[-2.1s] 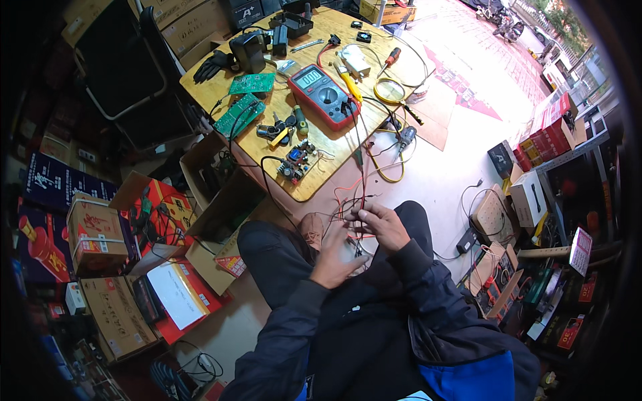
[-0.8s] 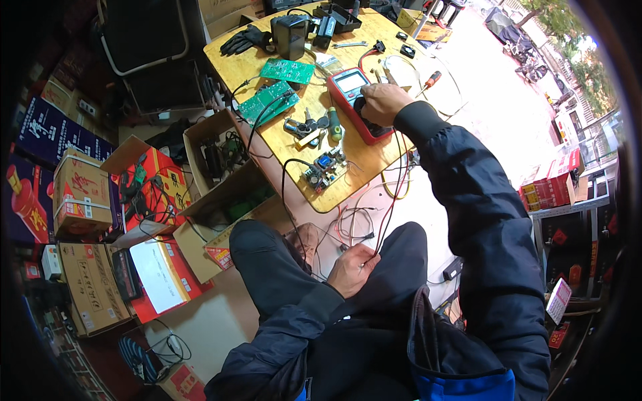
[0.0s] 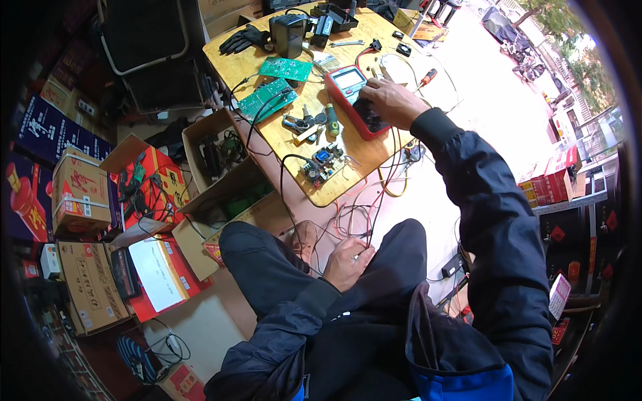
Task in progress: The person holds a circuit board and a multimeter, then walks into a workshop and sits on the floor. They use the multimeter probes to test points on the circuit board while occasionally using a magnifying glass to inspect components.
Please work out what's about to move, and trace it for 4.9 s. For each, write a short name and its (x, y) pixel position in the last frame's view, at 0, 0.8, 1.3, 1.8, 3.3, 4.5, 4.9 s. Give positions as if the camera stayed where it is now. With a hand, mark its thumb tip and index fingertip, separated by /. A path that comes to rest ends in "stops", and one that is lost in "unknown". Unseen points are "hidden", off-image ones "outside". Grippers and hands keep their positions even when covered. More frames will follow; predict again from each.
grey test probe with black lead: hidden hidden hidden hidden (352, 296) (280, 260) (285, 251)
grey test probe with red lead: hidden hidden hidden hidden (404, 275) (447, 240) (432, 226)
left hand: (372, 251)/(369, 250) (416, 239)/(420, 244) (362, 238)/(372, 245) (420, 301)/(423, 302) (266, 293)/(265, 283) (289, 258)/(281, 243) (307, 244)/(310, 228)
right hand: (374, 102)/(361, 95) (362, 247)/(364, 229) (469, 257)/(468, 263) (458, 236)/(437, 224) (388, 288)/(380, 264) (457, 228)/(439, 228) (414, 223)/(412, 210)

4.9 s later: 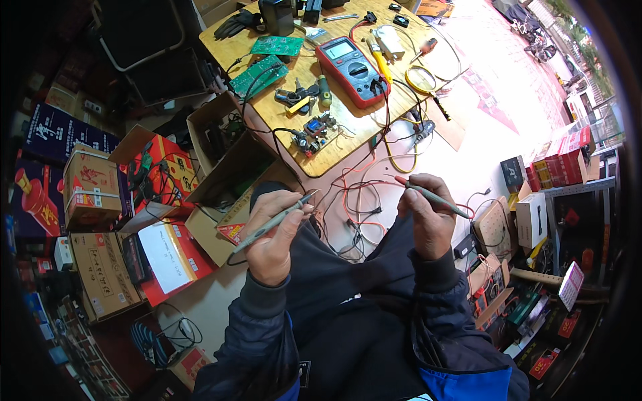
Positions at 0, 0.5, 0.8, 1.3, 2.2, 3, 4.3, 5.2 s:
grey test probe with black lead: (273, 222) (310, 233) (291, 224) (292, 226) (310, 231) (307, 239) (330, 197) (323, 195)
grey test probe with red lead: (431, 195) (369, 221) (335, 227) hidden hidden hidden (365, 231) (354, 221)
small black cooling fan: (400, 21) (400, 21) (400, 21) (400, 21) hidden (398, 33) (393, 185) (384, 147)
left hand: (296, 213)/(298, 197) (328, 214)/(330, 192) (310, 207)/(315, 193) (308, 219)/(313, 205) (333, 219)/(338, 204) (328, 226)/(334, 215) (361, 187)/(366, 190) (346, 186)/(355, 187)
right hand: (411, 192)/(410, 179) (348, 221)/(352, 210) (331, 266)/(328, 242) (440, 61)/(436, 59) (400, 15)/(401, 3) (415, 41)/(405, 27) (377, 196)/(378, 172) (366, 164)/(370, 154)

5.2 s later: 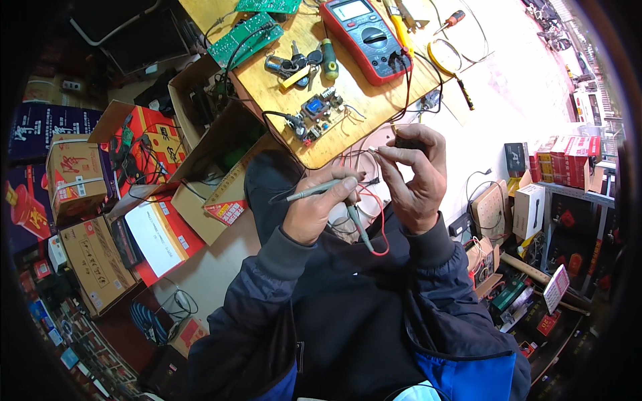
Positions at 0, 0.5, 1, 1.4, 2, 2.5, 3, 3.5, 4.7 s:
grey test probe with black lead: (323, 187) (324, 176) (321, 177) (315, 183) (304, 200) (280, 204) (296, 218) (258, 157) (289, 123)
grey test probe with red lead: (357, 221) (364, 216) (363, 214) (361, 215) (353, 229) (348, 219) (353, 251) (446, 185) (410, 132)
small black cooling fan: (403, 146) (396, 166) (395, 168) (408, 145) (431, 77) (420, 71) stops
left hand: (351, 181)/(360, 179) (356, 166)/(361, 162) (351, 165)/(359, 163) (346, 168)/(359, 168) (326, 189)/(342, 182) (301, 181)/(317, 169) (321, 190)/(339, 175) (288, 132)/(292, 105) (321, 118)/(317, 108)
right hand: (377, 158)/(384, 149) (372, 178)/(377, 167) (363, 185)/(369, 172) (381, 157)/(387, 145) (422, 70)/(431, 57) (415, 167)/(411, 154) (354, 243)/(341, 234) (426, 172)/(428, 164) (391, 112)/(385, 111)

